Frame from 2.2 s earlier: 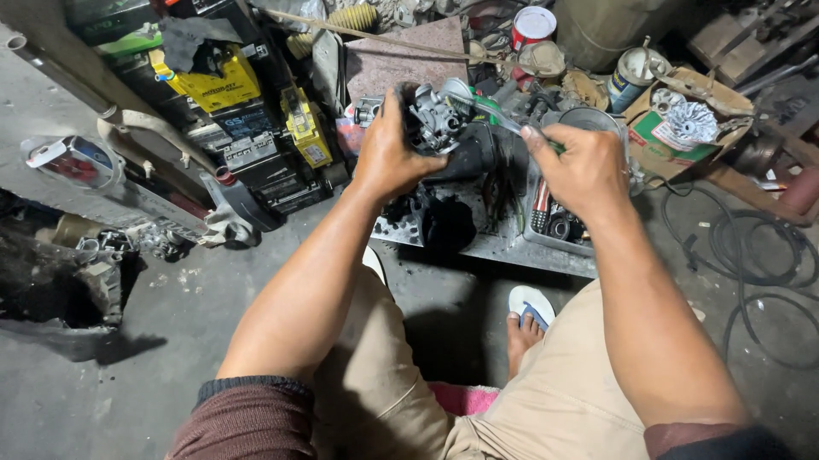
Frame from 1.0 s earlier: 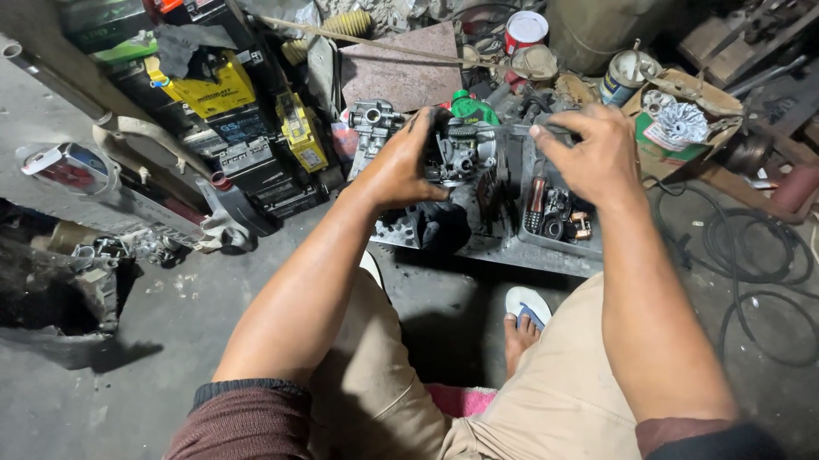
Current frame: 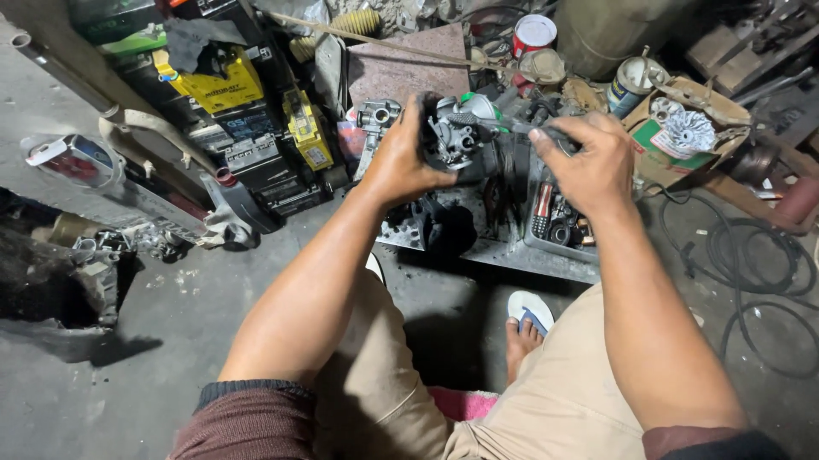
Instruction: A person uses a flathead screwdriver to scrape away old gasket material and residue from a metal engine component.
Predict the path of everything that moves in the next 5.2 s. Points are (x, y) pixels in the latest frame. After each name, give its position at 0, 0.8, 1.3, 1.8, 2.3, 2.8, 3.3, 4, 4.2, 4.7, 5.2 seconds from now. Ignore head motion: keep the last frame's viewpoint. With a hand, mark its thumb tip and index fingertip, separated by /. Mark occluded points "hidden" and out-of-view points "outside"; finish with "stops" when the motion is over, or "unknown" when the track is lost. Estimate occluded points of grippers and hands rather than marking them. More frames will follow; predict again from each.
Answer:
gray metal carburetor: (450, 130) (454, 140) (456, 135) (456, 136) (450, 132) (442, 117) (440, 117) (436, 116) (446, 120) (443, 119) (440, 122)
thin green-handled cleaning tool: (507, 126) (506, 130) (514, 117) (513, 122) (513, 124) (523, 111) (513, 115) (512, 117) stops
left hand: (450, 178)/(423, 99) (451, 185)/(432, 108) (449, 181)/(430, 110) (449, 182)/(430, 108) (444, 179)/(425, 107) (448, 163)/(412, 94) (447, 164)/(408, 97) (447, 163)/(401, 94) (452, 167)/(406, 95) (450, 167)/(404, 96) (449, 169)/(408, 102)
right hand: (540, 133)/(552, 131) (536, 135)/(547, 132) (540, 128)/(555, 124) (541, 128)/(557, 125) (538, 131)/(555, 127) (544, 121)/(565, 120) (533, 128)/(549, 129) (534, 129)/(546, 131) stops

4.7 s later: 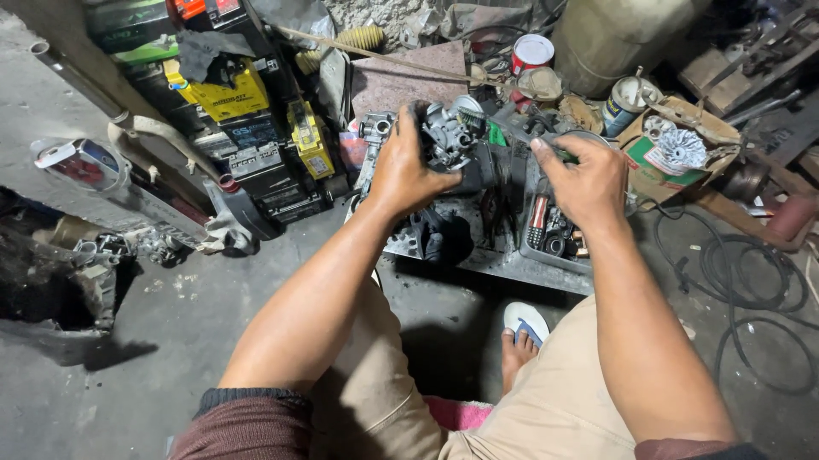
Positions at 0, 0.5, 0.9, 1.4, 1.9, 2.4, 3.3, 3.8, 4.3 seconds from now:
left hand: (454, 179)/(412, 110) (453, 182)/(416, 116) (453, 185)/(419, 123) stops
right hand: (536, 148)/(549, 149) (534, 150)/(545, 151) (531, 154)/(541, 156) (530, 156)/(540, 158) stops

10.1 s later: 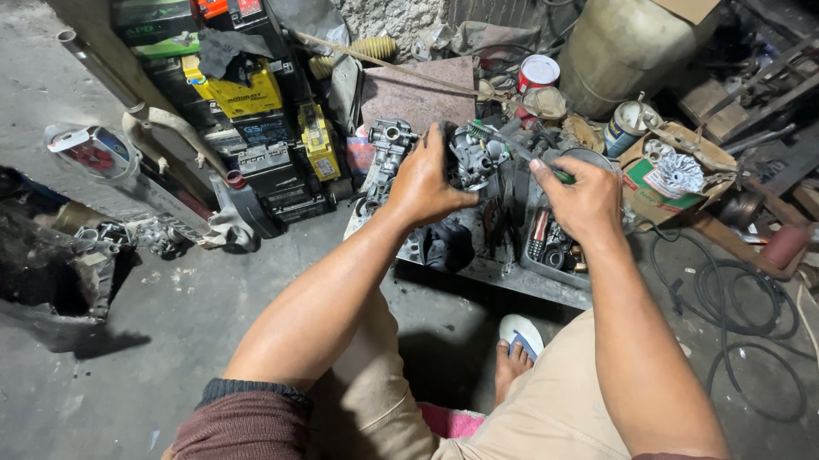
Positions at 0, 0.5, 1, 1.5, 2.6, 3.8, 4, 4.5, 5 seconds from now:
gray metal carburetor: (473, 155) (474, 154) (471, 151) (464, 149) (472, 148) (458, 146) (464, 148) (450, 142) (446, 140)
left hand: (476, 198)/(446, 138) (476, 199)/(445, 137) (475, 196)/(443, 133) (472, 195)/(435, 130) (476, 196)/(438, 131) (467, 192)/(425, 125) (469, 194)/(429, 127) (460, 184)/(421, 121) (459, 180)/(420, 122)

